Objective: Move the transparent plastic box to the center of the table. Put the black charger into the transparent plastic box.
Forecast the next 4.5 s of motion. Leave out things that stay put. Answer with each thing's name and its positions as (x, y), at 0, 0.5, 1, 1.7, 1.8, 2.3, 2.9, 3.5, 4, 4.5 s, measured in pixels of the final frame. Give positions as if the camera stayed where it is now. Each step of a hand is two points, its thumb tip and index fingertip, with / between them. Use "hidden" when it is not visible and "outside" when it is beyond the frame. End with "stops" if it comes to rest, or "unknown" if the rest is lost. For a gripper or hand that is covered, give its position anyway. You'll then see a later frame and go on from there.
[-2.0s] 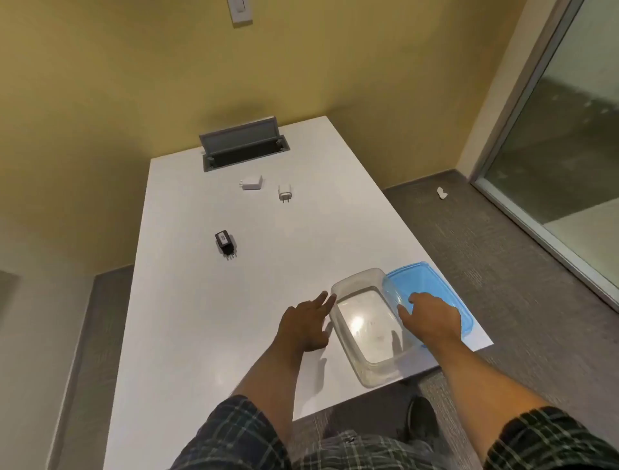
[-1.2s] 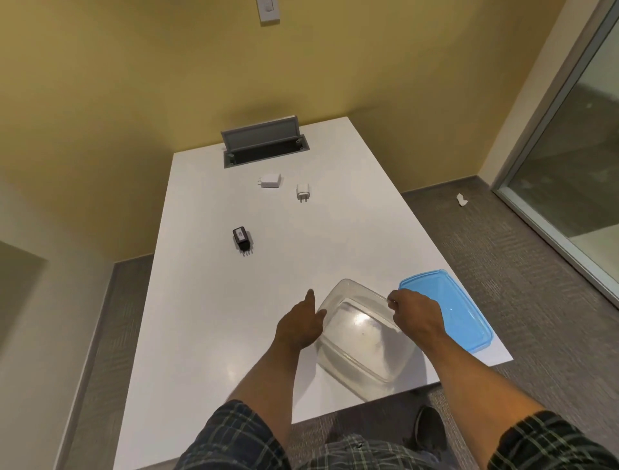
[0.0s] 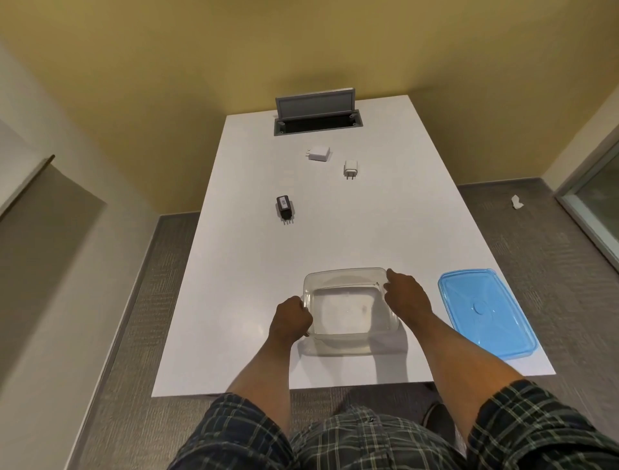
black charger: (284, 207) (284, 207) (284, 207) (284, 207) (284, 207) (284, 207) (284, 207) (284, 207) (285, 208) (306, 217)
left hand: (300, 313)/(303, 318) (300, 319)/(302, 323) (300, 302)/(297, 305) (291, 270)/(275, 252) (291, 268)/(275, 250) (288, 268)/(273, 249) (288, 266)/(273, 249) (289, 258)/(275, 242) (289, 260)/(275, 243) (286, 264)/(274, 247)
right hand: (394, 288)/(392, 288) (393, 296)/(389, 272) (387, 290)/(387, 269) (343, 254)/(346, 233) (339, 253)/(339, 232) (310, 242)/(311, 223) (298, 218)/(297, 206) (275, 211)/(288, 196) (286, 211)/(293, 207) (303, 221)/(309, 218)

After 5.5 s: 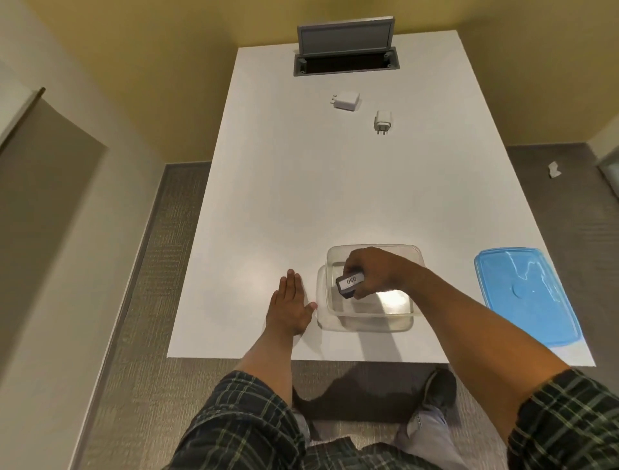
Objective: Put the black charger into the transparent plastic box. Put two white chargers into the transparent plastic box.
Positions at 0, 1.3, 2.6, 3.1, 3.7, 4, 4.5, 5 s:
black charger: (350, 282) (344, 291) (339, 293) stops
left hand: (314, 304)/(296, 275) (316, 315)/(295, 272) (305, 313)/(295, 274) (298, 272)/(294, 278) (313, 223)/(311, 212) (321, 215)/(314, 197) (322, 186)/(316, 171) (321, 165)/(315, 151)
right hand: (358, 297)/(349, 281) (357, 296)/(357, 283) (356, 311)/(345, 281) (354, 277)/(363, 277) (342, 201)/(349, 192) (341, 192)/(349, 182) (351, 163)/(348, 152) (350, 140)/(348, 141)

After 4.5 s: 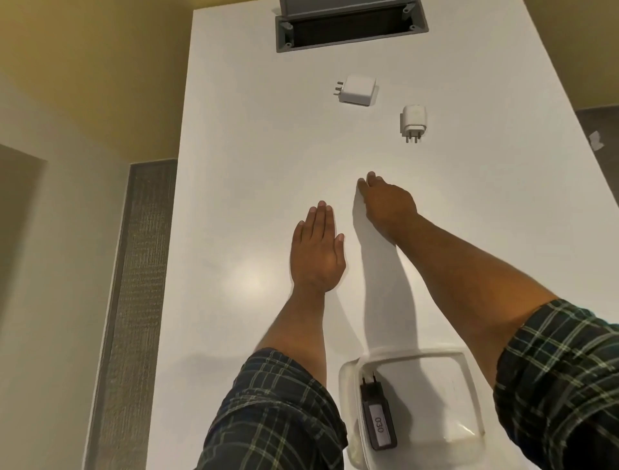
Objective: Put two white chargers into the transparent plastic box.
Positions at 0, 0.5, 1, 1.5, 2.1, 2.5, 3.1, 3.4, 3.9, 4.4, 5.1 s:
large white charger: (358, 90) (358, 90) (349, 87) (349, 94) (358, 131) (381, 181) (406, 268) (422, 339) (421, 398) (408, 394) (412, 405)
left hand: (335, 235)/(325, 211) (331, 201)/(320, 177) (329, 188)/(319, 164) (328, 188)/(319, 165) (327, 188)/(319, 167) (329, 209)/(317, 186) (318, 348)/(298, 319) (334, 401)/(310, 363) (338, 408)/(313, 367) stops
right hand: (376, 197)/(368, 178) (369, 158)/(366, 157) (358, 116)/(355, 94) (362, 106)/(355, 79) (369, 151)/(370, 113) (385, 206)/(401, 160) (404, 309)/(428, 267) (428, 385)/(442, 324) (430, 451)/(432, 386) (403, 428)/(423, 378) (409, 402)/(430, 376)

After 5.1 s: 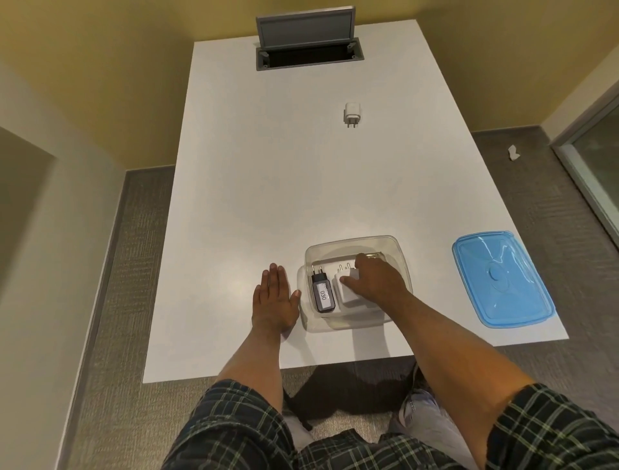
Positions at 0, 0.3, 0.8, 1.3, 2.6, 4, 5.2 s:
small white charger: (352, 113) (352, 113) (352, 113) (352, 113) (352, 113) (360, 141) (362, 227)
left hand: (296, 290)/(278, 268) (295, 290)/(278, 267) (295, 282)/(281, 259) (301, 234)/(290, 212) (315, 179)/(308, 161) (315, 180)/(308, 165) (288, 278)/(279, 257)
right hand: (343, 276)/(359, 264) (346, 273)/(357, 267) (342, 248)/(347, 250) (364, 203)/(366, 192) (348, 155)/(343, 103) (364, 140)/(360, 134) (361, 228)/(361, 220)

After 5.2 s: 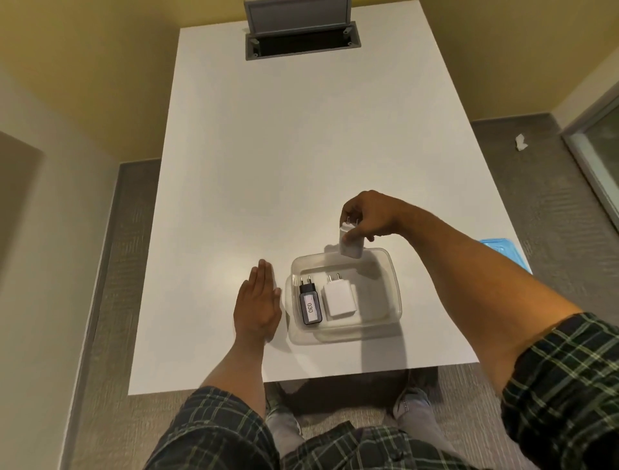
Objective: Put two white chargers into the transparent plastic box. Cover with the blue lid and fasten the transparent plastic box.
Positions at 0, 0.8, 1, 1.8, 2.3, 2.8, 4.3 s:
blue plastic lid: (505, 252) (505, 252) (505, 252) (505, 252) (505, 252) (505, 252) (541, 280)
small white charger: (350, 238) (366, 287) stops
left hand: (274, 289)/(265, 266) (286, 299)/(271, 273) (285, 299)/(270, 273) (286, 299)/(271, 273) (265, 290)/(270, 285) (325, 264)/(334, 250) (451, 303)/(456, 284)
right hand: (348, 241)/(349, 231) (371, 291)/(363, 278) (371, 289)/(358, 277) (370, 280)/(367, 278) (364, 274)/(364, 277) (399, 259)/(403, 262) (500, 297)/(549, 281)

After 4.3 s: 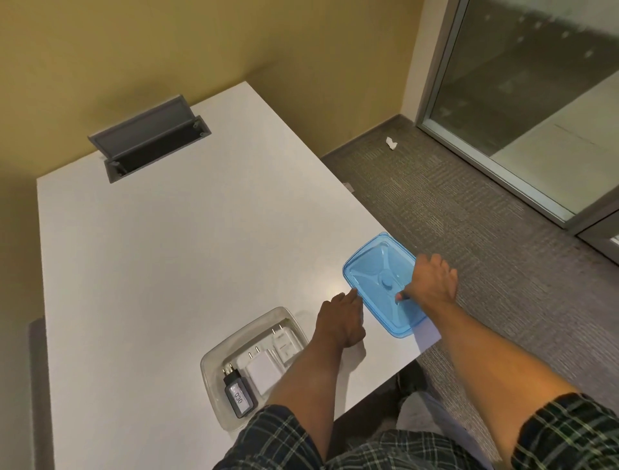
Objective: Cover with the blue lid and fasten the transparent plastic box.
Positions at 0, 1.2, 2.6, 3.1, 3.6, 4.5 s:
blue plastic lid: (387, 283) (265, 306) (259, 357) stops
left hand: (357, 324)/(357, 303) (227, 322)/(223, 310) (216, 388)/(205, 377) (236, 420)/(200, 361) (241, 423)/(202, 354) (242, 423)/(202, 354)
right hand: (395, 297)/(423, 265) (287, 340)/(279, 281) (286, 324)/(287, 305) (282, 341)/(279, 297) (302, 382)/(276, 299) (306, 390)/(275, 299)

